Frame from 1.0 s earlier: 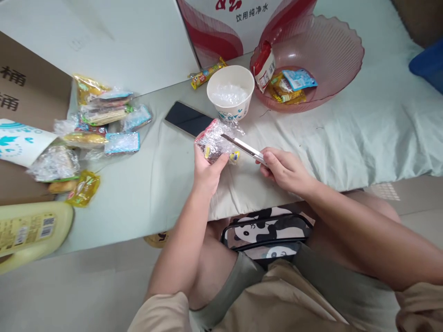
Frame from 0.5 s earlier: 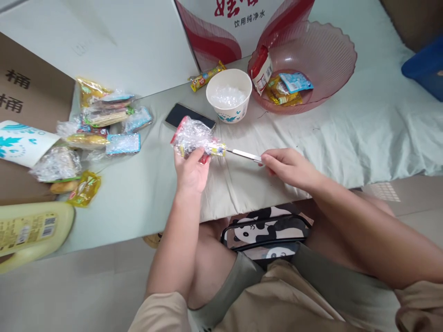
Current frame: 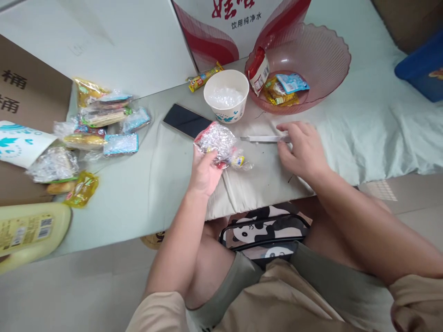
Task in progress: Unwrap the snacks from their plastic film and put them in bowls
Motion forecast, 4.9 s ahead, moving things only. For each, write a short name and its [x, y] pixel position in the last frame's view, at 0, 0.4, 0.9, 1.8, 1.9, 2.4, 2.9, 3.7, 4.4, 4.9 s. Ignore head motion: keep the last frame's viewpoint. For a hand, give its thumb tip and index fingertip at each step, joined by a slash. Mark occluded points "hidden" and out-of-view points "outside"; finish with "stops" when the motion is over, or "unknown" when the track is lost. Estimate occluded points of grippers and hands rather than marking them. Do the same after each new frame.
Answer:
red snack packet and brown-yellow bar bunch: [218, 148] [228, 160] [249, 163] [242, 163] [241, 164] [242, 167] [240, 169] [275, 136] [293, 68] [293, 68]
clear plastic film: [220, 144] [230, 151] [250, 154] [235, 151] [234, 153] [238, 165] [236, 169] [238, 174] [232, 174] [244, 172]
left hand: [221, 149]/[211, 131] [217, 147]/[204, 144] [230, 159]/[223, 159] [202, 151]/[189, 150] [195, 149]/[184, 149] [210, 147]/[197, 145] [215, 147]/[213, 162] [201, 144]/[205, 154] [201, 152]/[200, 148] [227, 183]/[228, 164]
right hand: [278, 143]/[272, 133] [273, 150]/[270, 152] [286, 130]/[284, 128] [261, 164]/[260, 168] [263, 170]/[261, 175] [267, 164]/[256, 159] [253, 170]/[245, 166] [267, 152]/[267, 116] [249, 182]/[235, 177] [262, 166]/[256, 163]

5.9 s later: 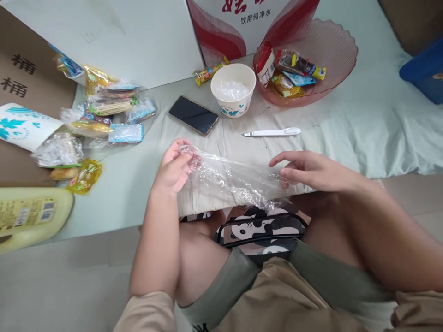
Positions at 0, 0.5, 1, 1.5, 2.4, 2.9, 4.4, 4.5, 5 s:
clear plastic film: [232, 177] [231, 175] [239, 155] [239, 156] [241, 154] [245, 153] [241, 164] [243, 162] [240, 151]
left hand: [197, 155]/[189, 146] [218, 156]/[219, 137] [201, 137]/[197, 135] [235, 146]/[228, 154] [236, 153]/[235, 149] [231, 151]/[234, 146] [232, 156]/[215, 141] [234, 160]/[219, 140] [232, 155]/[228, 147]
right hand: [277, 167]/[274, 167] [247, 185]/[249, 186] [256, 151]/[249, 151] [250, 156]/[246, 153] [251, 151]/[250, 152] [254, 150]/[246, 140] [255, 155]/[259, 128] [256, 153]/[259, 126] [253, 152]/[257, 149]

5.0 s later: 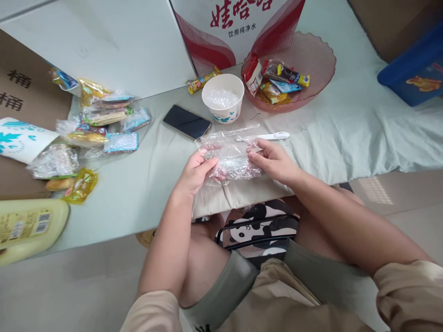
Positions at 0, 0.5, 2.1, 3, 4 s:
clear plastic film: [231, 157] [235, 152] [215, 94] hidden hidden
blue snack packet with small pastry: [138, 119] [138, 119] [138, 119] [230, 127] [212, 141]
clear plastic film: [138, 119] [138, 119] [138, 119] [227, 128] [211, 139]
left hand: [224, 160]/[221, 153] [219, 160]/[211, 145] [226, 168]/[226, 174] [222, 161]/[222, 164] [219, 148]/[207, 132]
right hand: [243, 157]/[248, 154] [248, 155]/[255, 138] [183, 87]/[201, 83] [239, 137]/[239, 117] [260, 142]/[258, 154]

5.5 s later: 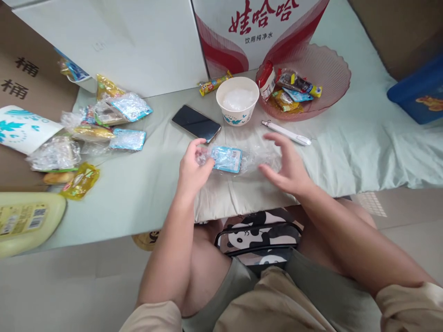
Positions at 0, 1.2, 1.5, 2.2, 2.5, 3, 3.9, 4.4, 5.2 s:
blue snack packet with small pastry: [226, 160] [259, 168] [264, 162] [309, 67] [284, 100] stops
clear plastic film: [242, 160] [229, 166] [230, 170] [220, 173] [225, 180] [236, 182] [240, 178] [240, 193] [240, 162]
left hand: [211, 160]/[205, 142] [200, 135]/[201, 161] [188, 137]/[189, 162] [184, 143]/[182, 157] [187, 143]/[188, 153] [227, 169]/[229, 159] [201, 164]/[191, 167] [221, 157]/[215, 158] [239, 171]/[236, 159]
right hand: [265, 161]/[258, 143] [246, 176]/[243, 156] [250, 177]/[254, 154] [307, 84]/[309, 46] [259, 155]/[250, 156] [252, 172]/[244, 163] [279, 157]/[279, 155] [250, 182]/[246, 164] [256, 155]/[249, 147]

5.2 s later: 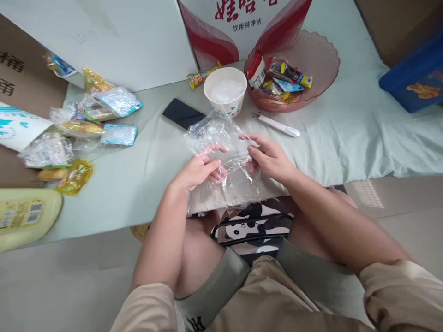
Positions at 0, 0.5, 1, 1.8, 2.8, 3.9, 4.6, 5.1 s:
clear plastic film: [225, 155] [249, 186] [251, 177] [247, 161] [266, 157] [230, 96] [229, 93] hidden
left hand: [227, 164]/[225, 153] [231, 166]/[227, 169] [245, 172]/[232, 167] [233, 166]/[231, 159] [268, 168]/[254, 148] [230, 106]/[233, 97] [219, 74]/[226, 79] [125, 150]/[114, 148]
right hand: [242, 147]/[237, 140] [260, 164]/[262, 156] [258, 162]/[255, 135] [264, 163]/[259, 154] [270, 162]/[272, 160] [276, 162]/[272, 168] [275, 162]/[274, 170] [271, 168]/[270, 172]

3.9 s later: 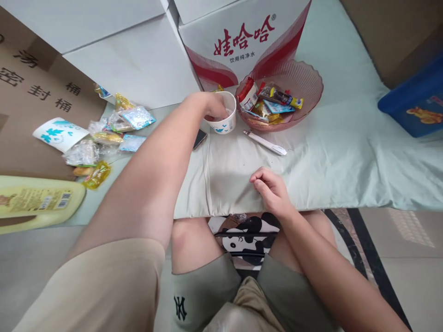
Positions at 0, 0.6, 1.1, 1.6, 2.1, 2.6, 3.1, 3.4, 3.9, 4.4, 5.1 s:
white utility knife: [266, 143] [266, 143] [266, 143] [266, 143] [266, 143] [269, 143] [239, 191] [282, 179] [291, 170] stops
film-wrapped light blue snack packet: [132, 143] [134, 145] [135, 147] [143, 153] [218, 176] [230, 181] [231, 179] [233, 178] [225, 183] [232, 181] [226, 178]
left hand: [224, 124]/[226, 117] [209, 100]/[218, 103] [134, 157]/[126, 155] [139, 152]/[134, 156] [216, 189]/[211, 172] [223, 195]/[221, 176] [224, 194]/[218, 175] [225, 195]/[218, 175] [224, 194]/[218, 176] [221, 189]/[220, 176] [206, 172]/[207, 175]
right hand: [254, 180]/[251, 185] [254, 180]/[253, 188] [252, 185]/[252, 189] [253, 187]/[252, 191] [251, 187]/[249, 187] [274, 152]/[272, 144] [249, 191]/[244, 189] [297, 178]/[289, 178] [232, 192]/[214, 181] [247, 180]/[246, 177] [261, 183]/[252, 181]

